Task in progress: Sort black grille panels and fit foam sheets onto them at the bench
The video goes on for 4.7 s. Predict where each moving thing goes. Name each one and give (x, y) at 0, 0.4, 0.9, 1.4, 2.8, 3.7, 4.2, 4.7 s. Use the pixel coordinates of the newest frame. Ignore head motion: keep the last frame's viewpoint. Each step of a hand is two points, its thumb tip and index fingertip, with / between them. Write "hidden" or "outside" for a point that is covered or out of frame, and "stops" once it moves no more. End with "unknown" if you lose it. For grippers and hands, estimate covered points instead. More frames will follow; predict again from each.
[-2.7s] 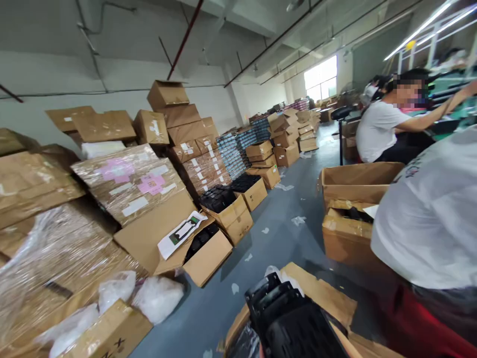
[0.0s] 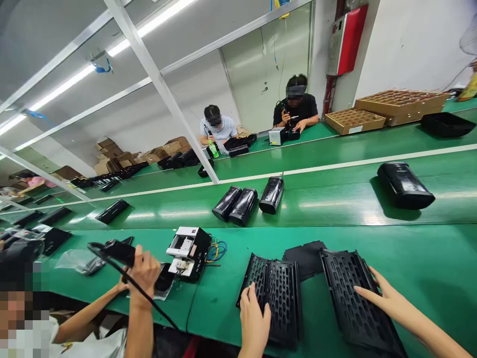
black grille panel: (358, 298) (355, 300) (357, 295) (348, 291) (289, 245) stops
black grille panel: (282, 301) (281, 300) (281, 300) (281, 300) (288, 298) (294, 304) (319, 314) (317, 315)
right hand: (359, 282)/(369, 266) (354, 289)/(371, 272) (373, 296)/(366, 275) (373, 290)/(356, 265) (291, 236)/(281, 231) (304, 304)/(303, 294) (332, 320)/(336, 305) (331, 329)/(336, 304)

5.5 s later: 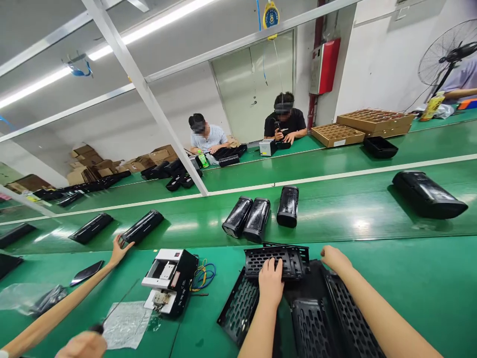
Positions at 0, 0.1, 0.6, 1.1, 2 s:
left hand: (281, 283)/(282, 261) (279, 281)/(280, 259) (285, 293)/(282, 266) (280, 260)/(276, 243) (275, 259)/(270, 241)

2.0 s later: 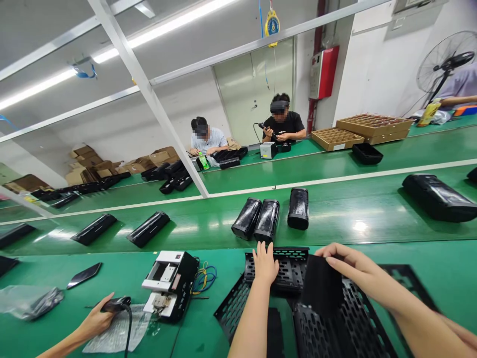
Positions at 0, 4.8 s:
stack of black foam sheets: (322, 284) (300, 354)
left hand: (276, 262)/(272, 244) outside

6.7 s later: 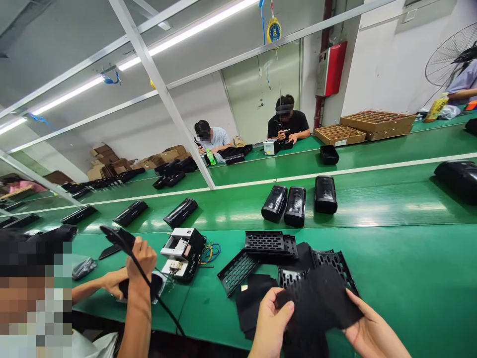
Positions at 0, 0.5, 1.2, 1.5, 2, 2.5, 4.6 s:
black grille panel: (291, 279) (299, 295) (295, 313) (297, 307) (300, 306) (299, 298) (390, 267)
black foam sheet: (319, 301) (301, 315) (297, 316) (299, 309) (302, 309) (301, 301) (390, 269)
left hand: (292, 302)/(287, 297) (282, 333)/(285, 322) (268, 308)/(273, 307) (268, 298)/(270, 296) (271, 299)/(261, 287) (268, 298)/(257, 281) (253, 295)/(256, 293)
right hand: (346, 294)/(337, 285) (308, 334)/(291, 315) (307, 289)/(304, 271) (319, 292)/(313, 290) (321, 284)/(331, 296) (326, 285)/(326, 292) (368, 276)/(373, 269)

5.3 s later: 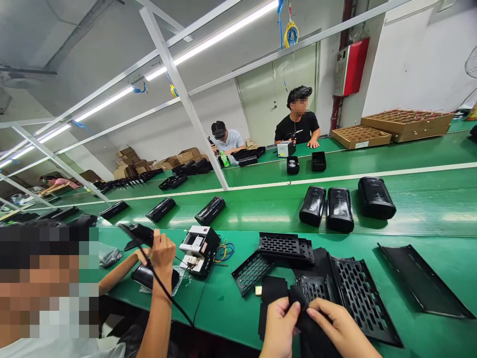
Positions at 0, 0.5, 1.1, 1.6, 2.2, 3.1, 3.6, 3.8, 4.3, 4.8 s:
black grille panel: (317, 292) (317, 292) (317, 292) (317, 292) (317, 292) (317, 292) (322, 319) (320, 318) (323, 309) (323, 311)
black foam sheet: (304, 316) (365, 300) (376, 309) (344, 309) (329, 323) (305, 320) (306, 316) (305, 314) (311, 305) (314, 281)
right hand: (309, 311)/(313, 322) (397, 280)/(389, 278) (392, 295)/(382, 289) (379, 302)/(360, 294) (353, 317)/(342, 296) outside/(305, 346) (308, 307)/(297, 275) (309, 304)/(301, 278) (324, 290)/(321, 279) (335, 281)/(323, 266)

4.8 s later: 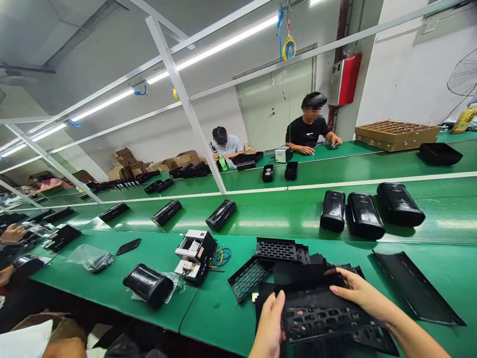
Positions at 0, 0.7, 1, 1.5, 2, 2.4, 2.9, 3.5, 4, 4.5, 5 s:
black grille panel: (322, 316) (331, 324) (331, 325) (336, 329) (344, 325) (351, 324) (350, 320) (338, 313) (338, 316) (342, 318) (345, 323)
black foam sheet: (312, 288) (329, 324) (330, 324) (334, 328) (340, 324) (346, 323) (346, 320) (336, 314) (336, 317) (339, 320) (341, 325)
left hand: (281, 293)/(289, 292) (303, 331)/(296, 302) (292, 306)/(293, 297) (295, 316)/(292, 296) (298, 320)/(290, 287) (298, 321)/(286, 281) (303, 324)/(292, 285) (296, 313)/(290, 285) (296, 312)/(291, 285) (295, 311)/(291, 287) (301, 322)/(293, 290)
right hand: (332, 288)/(321, 273) (347, 310)/(331, 275) (343, 293)/(331, 277) (346, 294)/(334, 276) (355, 285)/(339, 271) (372, 285)/(354, 263) (374, 285)/(356, 265) (363, 281)/(347, 264) (364, 283)/(347, 266) (370, 292)/(354, 269) (372, 296)/(354, 275)

